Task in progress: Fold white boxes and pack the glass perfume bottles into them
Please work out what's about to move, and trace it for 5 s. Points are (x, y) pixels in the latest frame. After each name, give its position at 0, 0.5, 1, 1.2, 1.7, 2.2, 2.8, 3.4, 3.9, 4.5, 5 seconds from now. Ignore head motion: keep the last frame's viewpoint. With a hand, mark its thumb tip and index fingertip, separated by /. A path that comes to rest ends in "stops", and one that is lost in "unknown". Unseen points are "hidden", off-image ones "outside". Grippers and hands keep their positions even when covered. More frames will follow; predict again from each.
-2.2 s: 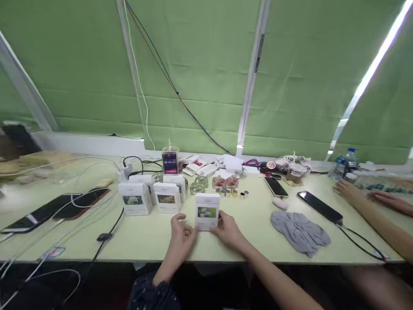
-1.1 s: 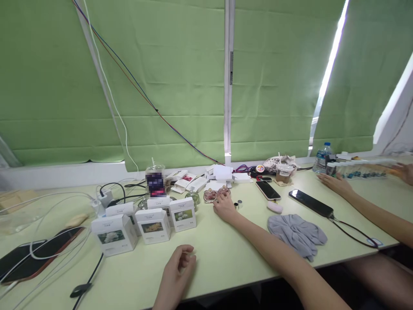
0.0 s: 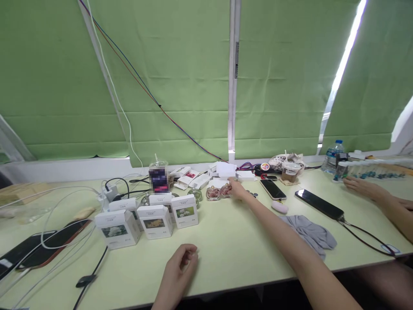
white box with green flower picture: (181, 171) (181, 171) (181, 171) (181, 171) (179, 174) (181, 171) (231, 184) (225, 248) (224, 253) (224, 251) (227, 250)
pink glass perfume bottle: (226, 190) (221, 200) (211, 199) stops
left hand: (197, 255)/(197, 253) (197, 255)/(198, 251) (191, 242)/(191, 230) (190, 240)/(190, 226) (197, 253)/(196, 239) (196, 254)/(195, 240) (194, 244)/(194, 234) (202, 266)/(201, 232) (206, 277)/(209, 242) (210, 264)/(216, 245) (216, 271)/(220, 246)
right hand: (229, 193)/(227, 180) (225, 203)/(222, 190) (211, 201)/(212, 193) (205, 183)/(205, 180) (182, 171)/(185, 171) (185, 166)/(188, 161) (247, 192)/(253, 186) (242, 232)/(238, 223) (227, 275)/(226, 257) (233, 273)/(230, 260) (235, 281)/(231, 263)

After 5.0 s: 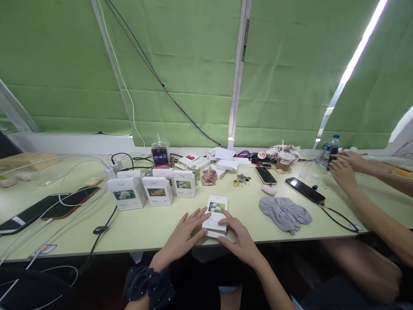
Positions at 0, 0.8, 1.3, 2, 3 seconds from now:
white box with green flower picture: (216, 215) (215, 214) (216, 214) (198, 206) (180, 190)
left hand: (205, 230)/(211, 214) (207, 228)/(211, 213) (205, 225)/(210, 215) (192, 218)/(187, 219) (186, 212)/(187, 207)
right hand: (221, 238)/(219, 225) (221, 231)/(220, 232) (224, 225)/(224, 220) (206, 221)/(206, 214) (185, 207)/(191, 186)

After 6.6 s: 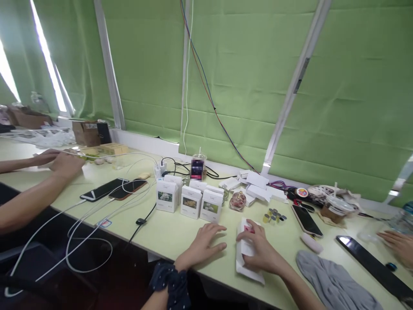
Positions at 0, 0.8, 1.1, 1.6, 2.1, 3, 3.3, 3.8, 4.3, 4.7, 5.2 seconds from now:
white box with red flower picture: (248, 251) (243, 247) (244, 242) (245, 242) (245, 240) (243, 238) (243, 238) (244, 238) (245, 238) (245, 239) (243, 235)
left hand: (225, 246)/(228, 232) (237, 256)/(244, 236) (238, 256)/(244, 237) (239, 256)/(244, 238) (238, 264)/(244, 238) (237, 262)/(242, 239) (238, 261)/(242, 239) (237, 257)/(243, 240) (235, 250)/(242, 238) (236, 249)/(242, 238) (237, 253)/(241, 238)
right hand: (245, 261)/(235, 241) (253, 261)/(249, 247) (255, 259)/(252, 256) (250, 274)/(250, 264) (249, 267)/(251, 259) (250, 262)/(251, 265) (250, 261)/(251, 263) (251, 260)/(251, 262) (251, 260)/(251, 262) (251, 257)/(253, 253) (250, 253)/(251, 248)

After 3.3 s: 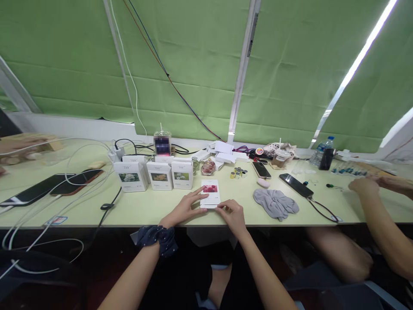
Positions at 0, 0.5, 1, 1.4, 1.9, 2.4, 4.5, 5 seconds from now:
white box with red flower picture: (210, 194) (210, 193) (211, 193) (211, 194) (210, 192) (210, 191) (203, 171) (203, 171)
white box with red flower picture: (201, 155) (201, 155) (201, 155) (201, 155) (201, 155) (201, 155) (194, 159) (194, 142)
right hand: (217, 207)/(217, 209) (217, 206)/(217, 208) (217, 206)/(217, 208) (217, 205)/(219, 202) (216, 203)/(217, 200) (215, 200)/(218, 192) (202, 161)/(189, 156) (194, 149)/(191, 135)

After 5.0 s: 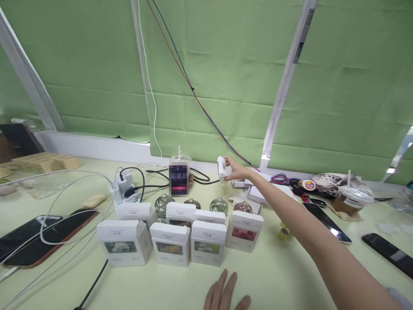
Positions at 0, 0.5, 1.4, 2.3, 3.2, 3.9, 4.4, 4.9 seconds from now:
white box with red flower picture: (224, 169) (237, 199) outside outside outside outside outside outside

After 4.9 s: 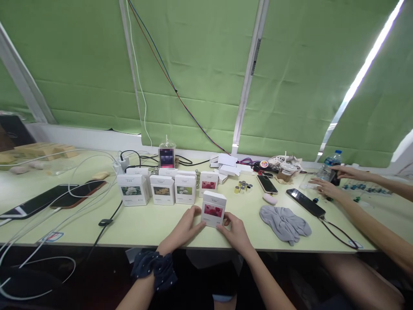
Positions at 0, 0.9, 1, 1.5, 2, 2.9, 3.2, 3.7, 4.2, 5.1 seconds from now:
white box with red flower picture: (213, 210) (205, 189) stops
plain white cardboard insert: (229, 171) (229, 171) (229, 171) (229, 171) (229, 171) (227, 171) (228, 169) (235, 170) (220, 221) (219, 215)
right hand: (220, 225)/(219, 216) (211, 203)/(212, 198) (212, 206)/(213, 199) (220, 213)/(217, 213) (230, 181)/(228, 175) (227, 178)/(226, 166) (230, 177)/(228, 165) (238, 182)/(234, 165) (229, 232)/(219, 206) (228, 219)/(228, 212)

